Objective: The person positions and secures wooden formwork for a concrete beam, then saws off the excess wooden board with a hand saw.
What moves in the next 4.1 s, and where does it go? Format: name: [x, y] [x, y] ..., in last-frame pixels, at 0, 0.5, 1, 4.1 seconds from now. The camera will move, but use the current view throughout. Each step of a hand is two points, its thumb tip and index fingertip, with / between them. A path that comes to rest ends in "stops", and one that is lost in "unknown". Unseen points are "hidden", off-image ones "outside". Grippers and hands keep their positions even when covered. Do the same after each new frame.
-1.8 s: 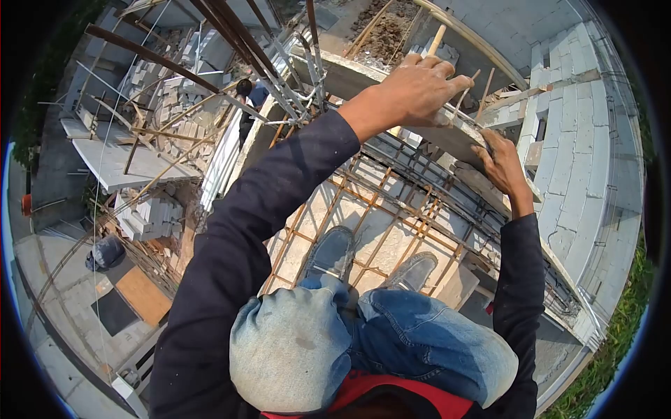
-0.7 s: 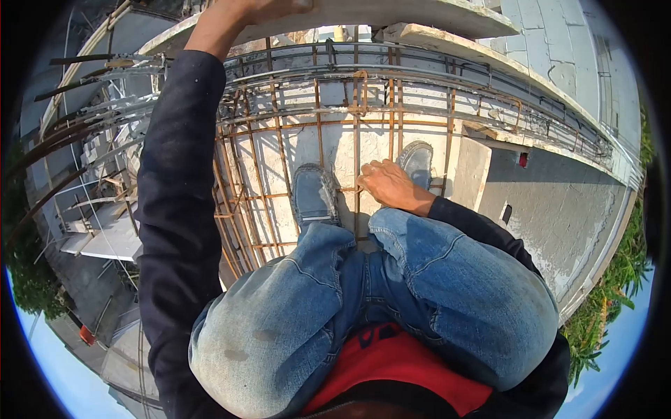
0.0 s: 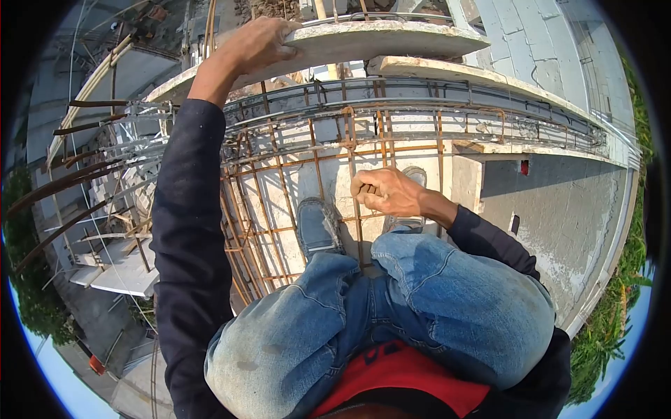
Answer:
wooden formwork board: [335, 44] [329, 44] [322, 49] [332, 55]
small metal nail: hidden hidden [396, 50] outside
right hand: [365, 195]/[359, 191] outside [409, 57]/[411, 51] outside

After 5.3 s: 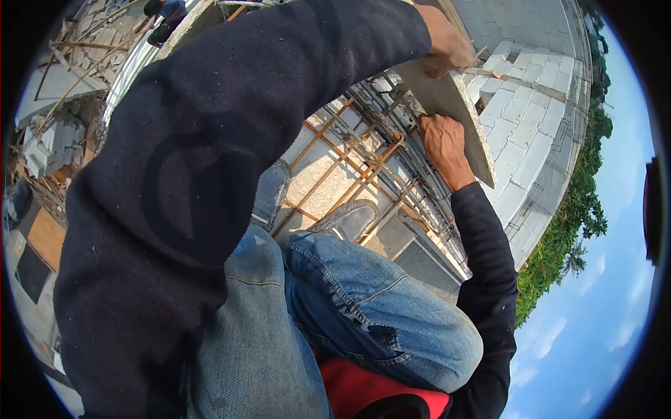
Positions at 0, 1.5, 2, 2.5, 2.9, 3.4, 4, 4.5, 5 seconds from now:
wooden formwork board: [435, 89] [449, 99] [448, 93] [445, 93] [446, 95] [445, 93] [445, 99] stops
small metal nail: hidden [502, 177] hidden hidden hidden [429, 87] [435, 90] [440, 93] [431, 94]
left hand: [452, 66]/[447, 65] [434, 72]/[448, 61] [438, 78]/[445, 68] [422, 69]/[442, 71] [419, 70]/[444, 75] [419, 68]/[443, 74] [419, 70]/[443, 75] [423, 67]/[445, 74] [425, 71]/[444, 76]
right hand: [424, 124]/[429, 133] [501, 188]/[497, 185] [473, 91]/[467, 89] [437, 80]/[434, 88] [430, 78]/[429, 87] [432, 77]/[432, 88] [433, 82]/[440, 93] [441, 84]/[442, 96] [434, 86]/[433, 96]

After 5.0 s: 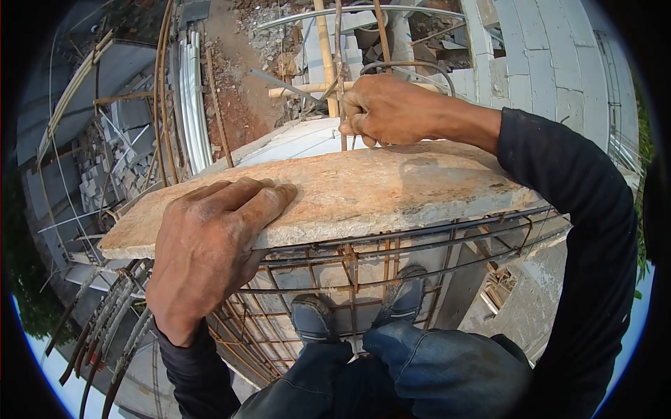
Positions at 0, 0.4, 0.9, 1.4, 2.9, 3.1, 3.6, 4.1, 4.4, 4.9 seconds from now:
wooden formwork board: [335, 196] [330, 197] [302, 201] [253, 216] [225, 217] [218, 218] [213, 219] [223, 216] [221, 213] [205, 215]
small metal nail: [353, 141] [352, 145] hidden hidden hidden [227, 171] [220, 169] [161, 151] hidden hidden
left hand: [257, 235]/[286, 189] [255, 230]/[285, 188] [249, 241]/[254, 197] [174, 240]/[178, 194] [153, 251]/[157, 219] [152, 254]/[158, 219] [154, 255]/[157, 217] [157, 256]/[159, 220] [163, 247]/[157, 222] [176, 249]/[156, 222]
right hand: [342, 131]/[364, 134] [339, 135]/[364, 135] [282, 110]/[289, 121] [277, 133]/[286, 143] [234, 146]/[243, 154] [224, 155]/[236, 160] [216, 152]/[229, 157] [155, 134]/[168, 144] [174, 174]/[180, 171] [199, 166]/[197, 164]

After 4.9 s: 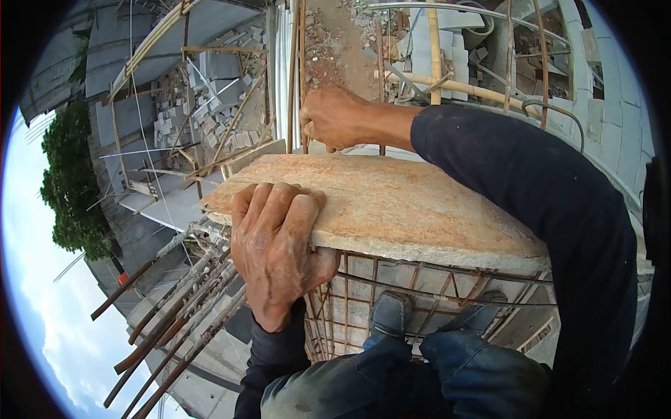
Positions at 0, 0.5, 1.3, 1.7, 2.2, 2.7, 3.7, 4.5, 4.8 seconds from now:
wooden formwork board: [377, 207] [329, 204] [290, 200] [304, 191] [328, 197] [321, 198] [336, 197] [349, 209] [380, 214]
small metal nail: hidden hidden hidden hidden hidden hidden [283, 155] [276, 175] [492, 123]
left hand: [326, 233]/[313, 200] [320, 242]/[313, 208] [321, 225]/[309, 211] [323, 234]/[309, 211] [322, 237]/[318, 206] [322, 235]/[315, 208] [325, 250]/[320, 207] [324, 247]/[315, 211] [321, 237]/[312, 211]
right hand: [332, 139]/[329, 136] [298, 132]/[304, 138] [272, 138]/[287, 139] [255, 131]/[273, 135] [295, 131]/[304, 135] [293, 140]/[298, 142] [276, 146]/[287, 150] [279, 158]/[298, 162] [497, 86]/[474, 85]

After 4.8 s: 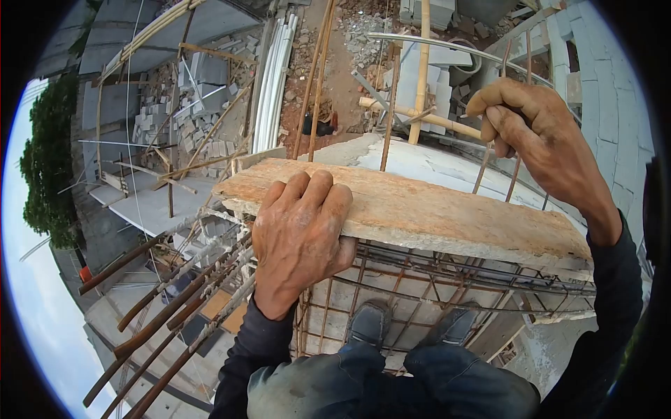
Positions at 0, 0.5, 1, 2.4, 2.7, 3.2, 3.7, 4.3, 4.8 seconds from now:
wooden formwork board: [393, 213] [428, 221] [408, 183] [531, 273] [537, 296] [498, 297] [496, 316] [478, 284] [468, 289]
left hand: [336, 231]/[335, 205] [340, 224]/[342, 191] [409, 340]/[416, 335] [472, 297]/[480, 261] [459, 302]/[471, 259] [441, 311]/[450, 281] [430, 313]/[437, 310] [427, 326]/[424, 324] [436, 355]/[440, 342]
right hand: [497, 121]/[479, 118] [519, 248]/[526, 226] [517, 249]/[524, 225] [546, 340]/[573, 344] [591, 360]/[609, 352] [568, 340]/[566, 329] [571, 349]/[572, 336] [575, 336]/[575, 323] [573, 326]/[573, 315]

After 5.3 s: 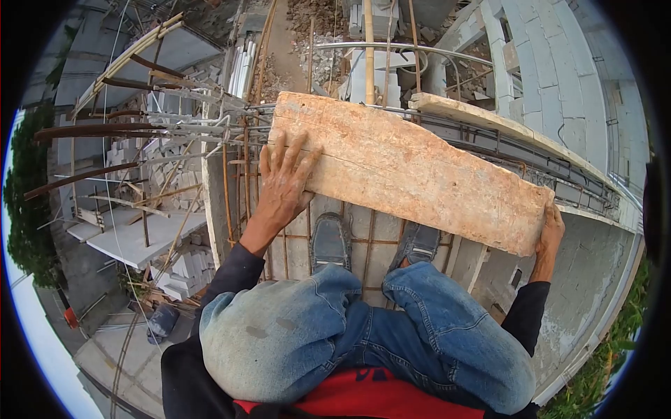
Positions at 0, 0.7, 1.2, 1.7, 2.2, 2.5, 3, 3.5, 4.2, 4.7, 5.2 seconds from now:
wooden formwork board: [407, 171] [402, 169] [391, 171] [392, 170] [395, 168] [387, 168] [391, 173] [389, 176] [369, 61] [365, 71] [355, 65]
left hand: [308, 193]/[322, 148] [311, 202]/[317, 158] [296, 143]/[274, 106] [281, 163]/[253, 143] [278, 169]/[255, 147] [280, 188]/[253, 163] [296, 198]/[275, 173] [256, 200]/[248, 171] [252, 214]/[249, 194] [262, 206]/[264, 191] [261, 208]/[263, 194]
right hand: [547, 203]/[546, 202] [550, 195]/[550, 196] [549, 178]/[551, 178] [549, 182]/[551, 180] [551, 178]/[556, 176] [555, 182]/[564, 180] [439, 243]/[449, 203] [474, 222]/[463, 205] [433, 68]/[430, 45] [406, 52]/[400, 49] [413, 60]/[412, 43]

